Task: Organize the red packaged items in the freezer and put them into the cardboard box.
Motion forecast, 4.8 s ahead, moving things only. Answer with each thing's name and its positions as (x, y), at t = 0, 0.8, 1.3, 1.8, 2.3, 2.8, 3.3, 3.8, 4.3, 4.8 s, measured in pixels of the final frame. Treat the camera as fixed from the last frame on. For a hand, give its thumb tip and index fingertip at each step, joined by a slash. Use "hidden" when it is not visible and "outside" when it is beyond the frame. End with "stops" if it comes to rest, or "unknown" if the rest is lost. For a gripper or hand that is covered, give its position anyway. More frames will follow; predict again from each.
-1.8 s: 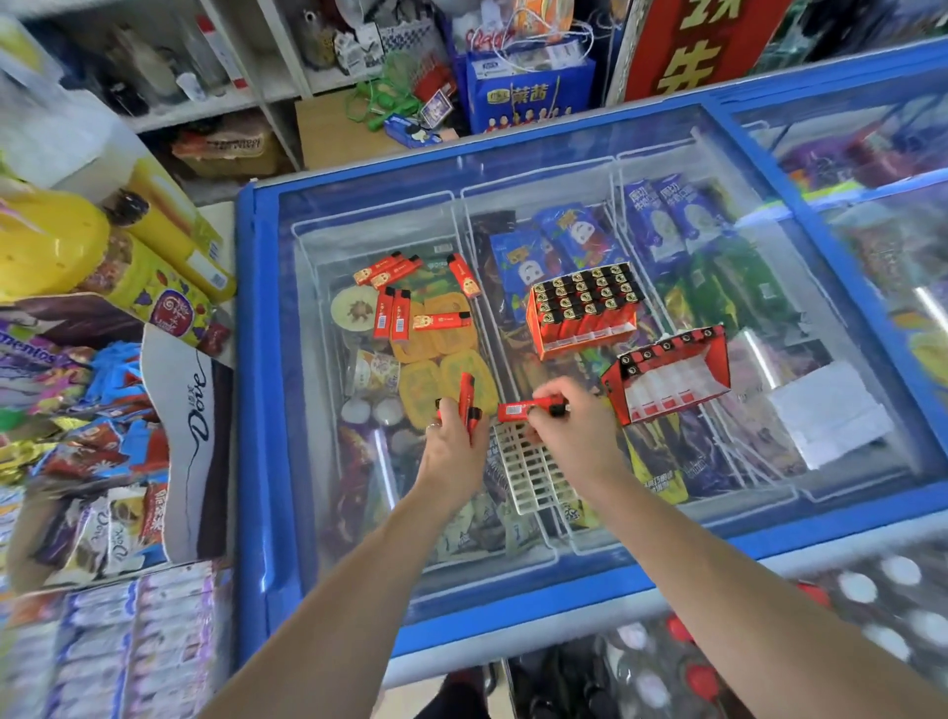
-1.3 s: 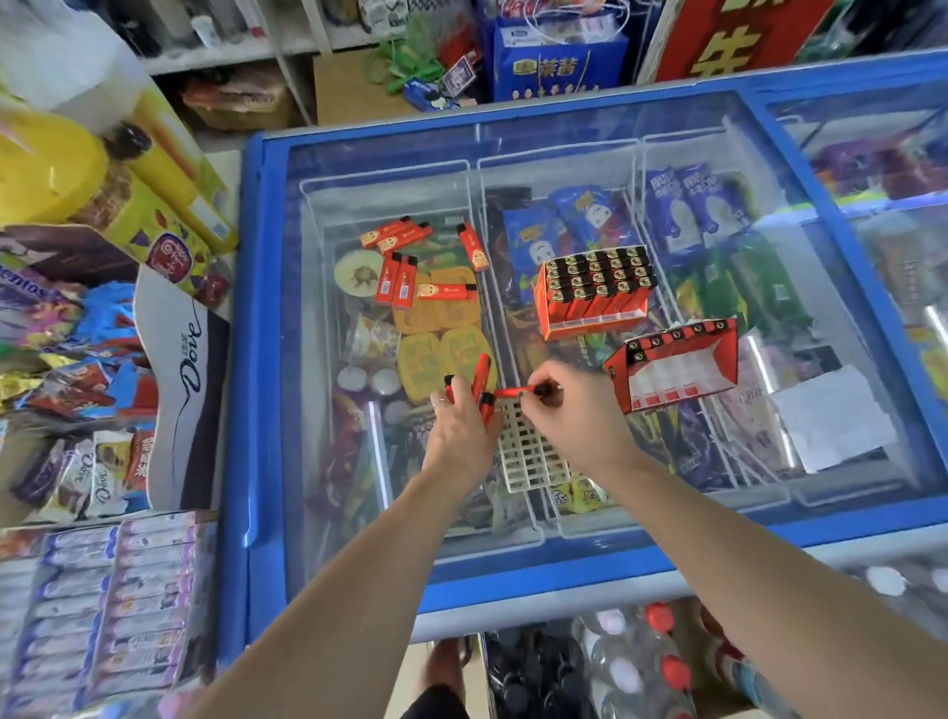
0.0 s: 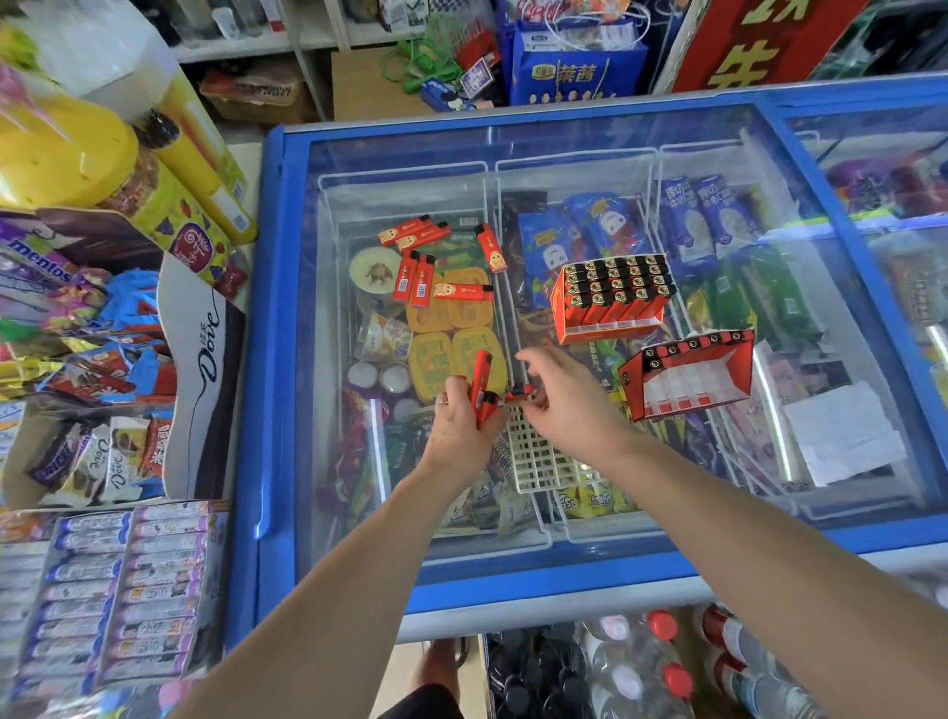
red lighter: (478, 378) (549, 366) (561, 380) (543, 384) stops
red lighter: (486, 409) (525, 404) (488, 418) (495, 423) (484, 406) (539, 378) (561, 377) (570, 378) (561, 387) (563, 387)
red lighter: (473, 375) (504, 357) (460, 389) (468, 395) (458, 375) (519, 330) (514, 327) (469, 376) (465, 388) (532, 341)
left hand: (500, 406)/(475, 399) (546, 410)/(532, 390) (504, 425)/(486, 406) (509, 430)/(490, 405) (507, 412)/(487, 399) (535, 336)/(546, 361) (533, 332)/(549, 362) (545, 414)/(500, 384) (522, 439)/(492, 402) (539, 375)/(562, 363)
right hand: (528, 401)/(519, 356) (569, 349)/(577, 352) (561, 394)/(555, 378) (551, 386)/(537, 374) (554, 391)/(552, 347) (559, 379)/(540, 350) (572, 356)/(562, 355) (579, 378)/(573, 366) (571, 386)/(563, 379) (595, 360)/(583, 332)

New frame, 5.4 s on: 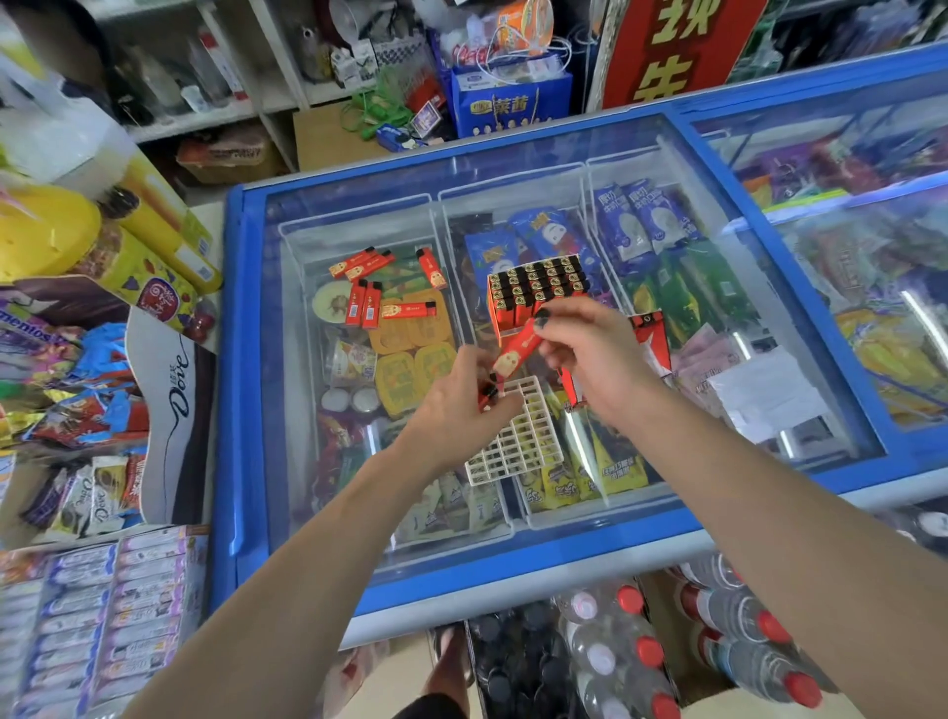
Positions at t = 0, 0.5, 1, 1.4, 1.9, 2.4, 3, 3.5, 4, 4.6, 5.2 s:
red lighter: (517, 350) (521, 373) (511, 378) stops
red lighter: (487, 391) hidden hidden hidden (528, 397) (530, 370) (557, 356) (534, 365) (533, 369) stops
left hand: (515, 393)/(495, 370) (484, 462)/(478, 417) (480, 464)/(478, 415) (486, 422)/(493, 414) (528, 377)/(519, 352) (534, 382)/(521, 380) (516, 432)/(510, 411) (478, 479)/(503, 432) (478, 474)/(503, 431) (460, 444)/(470, 417) (368, 317)/(333, 295)
right hand: (537, 334)/(537, 314) (530, 372)/(521, 360) (521, 376)/(511, 369) (530, 379)/(516, 342) (544, 372)/(519, 357) (548, 354)/(532, 330) (566, 345)/(560, 333) (546, 365)/(534, 359) (544, 371)/(537, 366) (541, 377)/(519, 341) (421, 309)/(408, 286)

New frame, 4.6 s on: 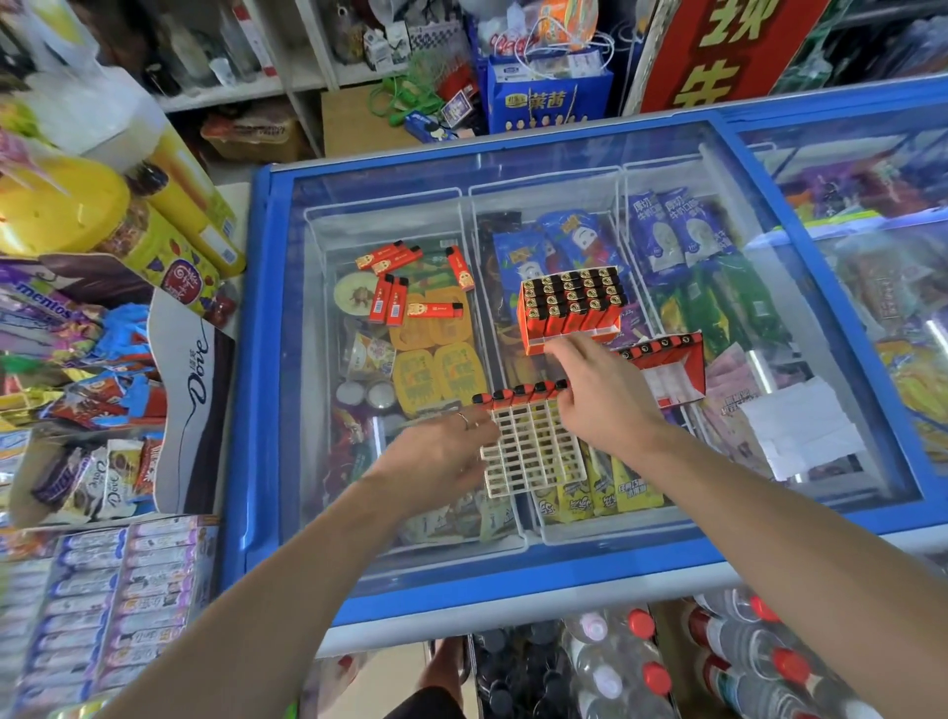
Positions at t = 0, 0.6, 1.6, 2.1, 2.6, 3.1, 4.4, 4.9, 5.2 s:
red lighter: (436, 310) (429, 306) (434, 275) (519, 399) (485, 410) (480, 409) hidden (483, 409) (483, 409)
red lighter: (397, 301) (394, 299) (412, 318) (438, 408) (452, 429) (457, 428) (498, 445) (507, 450) (505, 437)
red lighter: (381, 298) (378, 296) (402, 313) (429, 409) (442, 428) (447, 427) (476, 426) (482, 433) (466, 441)
left hand: (483, 455)/(494, 428) (394, 315)/(359, 289) (402, 337)/(392, 322) (460, 422)/(449, 435) (477, 444)/(451, 452) (482, 444)/(455, 438) (516, 458)/(495, 436) (526, 464)/(498, 432) (499, 458)/(480, 443)
right hand: (572, 393)/(552, 354) (450, 311)/(438, 286) (445, 278)/(433, 266) (532, 405)/(528, 384) (505, 416)/(498, 403) (504, 423)/(492, 410) (517, 422)/(517, 413) (532, 435)/(530, 403) (532, 421)/(523, 409)

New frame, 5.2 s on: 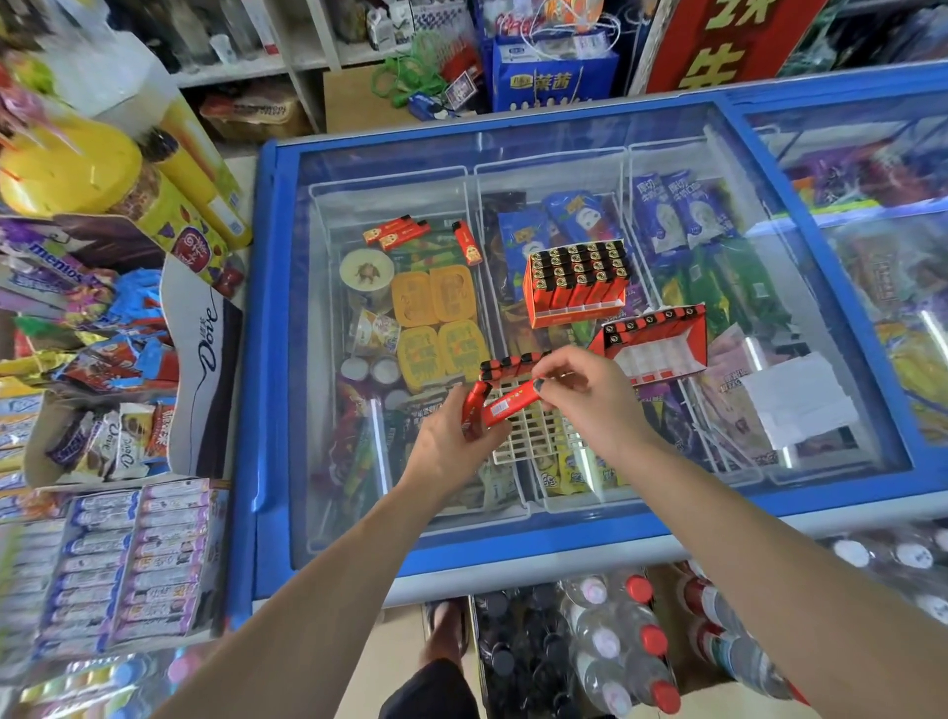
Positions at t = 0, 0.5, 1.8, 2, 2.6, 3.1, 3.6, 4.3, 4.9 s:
red lighter: (512, 402) (530, 380) (511, 374) stops
red lighter: (474, 406) (482, 410) (491, 410) (501, 403) (533, 406) (551, 382) (525, 368) stops
left hand: (506, 424)/(487, 409) (497, 421)/(485, 422) (492, 424)/(489, 414) (503, 417)/(506, 411) (540, 414)/(534, 409) (505, 396)/(487, 376) (513, 368)/(502, 358) (508, 370)/(496, 364) (475, 303)/(447, 290)
right hand: (540, 385)/(532, 372) (549, 377)/(542, 362) (532, 386)/(521, 377) (546, 363)/(539, 352) (554, 390)/(545, 372) (567, 376)/(561, 357) (544, 375)/(540, 368) (549, 379)/(544, 378) (520, 306)/(517, 304)

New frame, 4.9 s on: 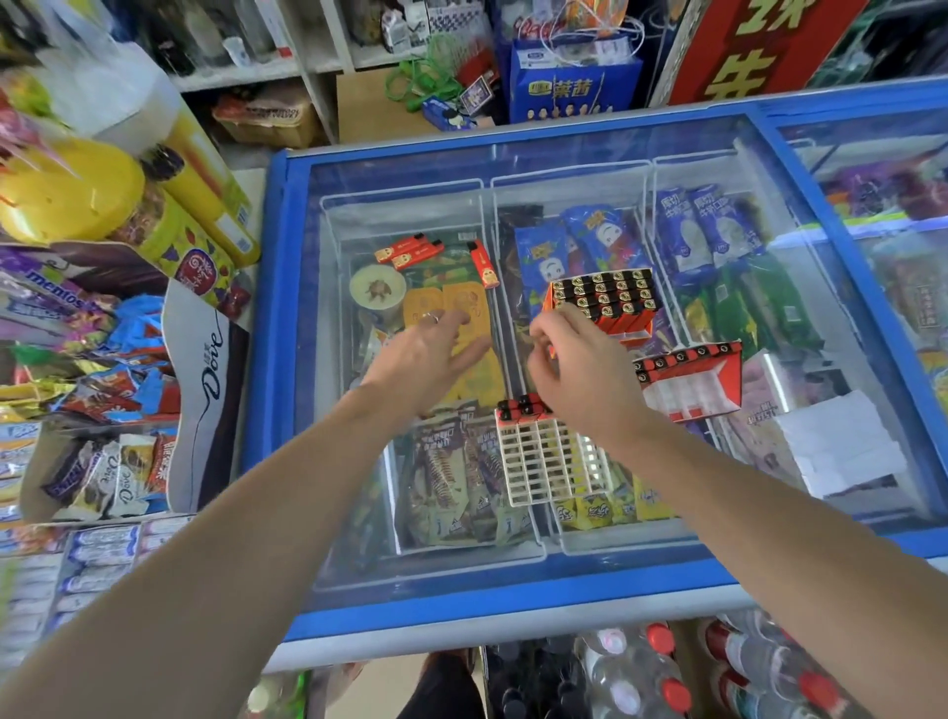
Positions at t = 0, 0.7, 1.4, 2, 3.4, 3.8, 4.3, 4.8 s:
red lighter: (483, 264) (479, 255) (500, 254) (622, 379) (575, 405) stops
red lighter: (418, 255) (425, 250) (459, 286) (516, 410) (545, 488) (545, 488) (551, 483) (584, 439)
red lighter: (400, 248) (410, 243) (437, 282) (483, 414) (533, 485) (534, 484) (539, 478) (566, 447)
left hand: (494, 340)/(463, 320) (417, 261)/(397, 246) (446, 308)/(440, 297) (530, 450)/(510, 433) (531, 496)/(526, 470) (532, 497)/(525, 470) (541, 493)/(532, 469) (589, 458)/(580, 465)
right hand: (542, 345)/(539, 342) (483, 268)/(494, 266) (489, 276)/(490, 265) (618, 398)/(615, 390) (591, 413)/(582, 399) (597, 414)/(590, 405) (597, 408)/(590, 407) (604, 442)/(593, 423)

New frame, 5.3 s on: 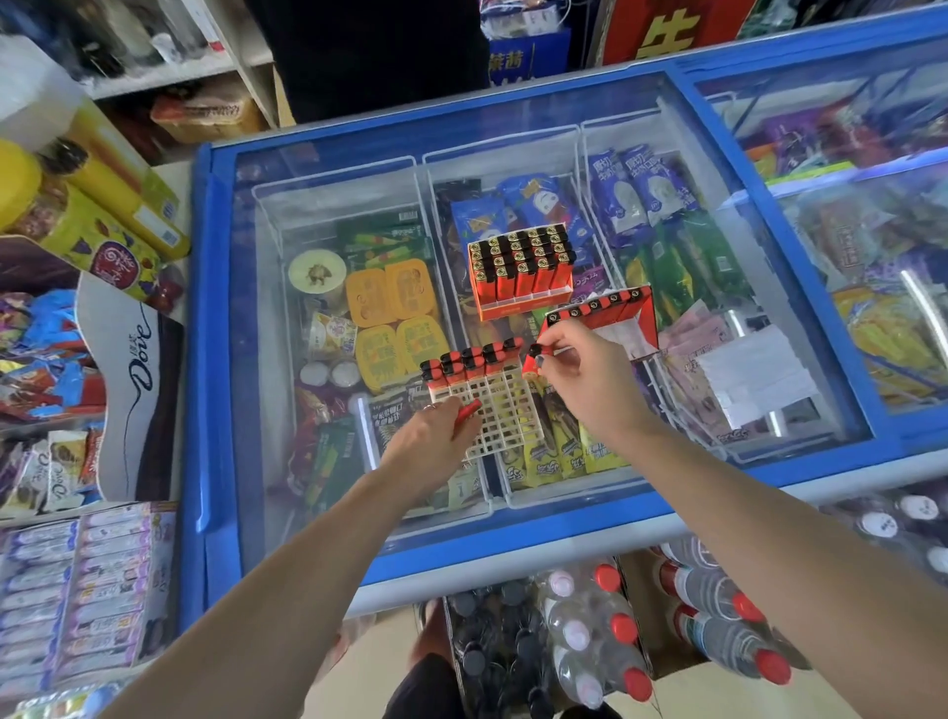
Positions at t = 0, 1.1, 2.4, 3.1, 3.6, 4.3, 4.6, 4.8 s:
red lighter: (467, 412) (468, 421) (458, 416) (439, 384) stops
left hand: (477, 416)/(462, 432) (478, 418)/(464, 433) (432, 433)/(439, 418) (437, 433)/(425, 427) (440, 438)/(432, 422) (443, 441)/(434, 419) (443, 433)/(429, 426) (442, 422)/(423, 417)
right hand: (545, 360)/(539, 347) (552, 372)/(532, 356) (455, 418)/(441, 403) (448, 392)/(441, 378) (440, 386)/(433, 381) (456, 408)/(439, 383) (498, 385)/(497, 372) (526, 412)/(535, 395)

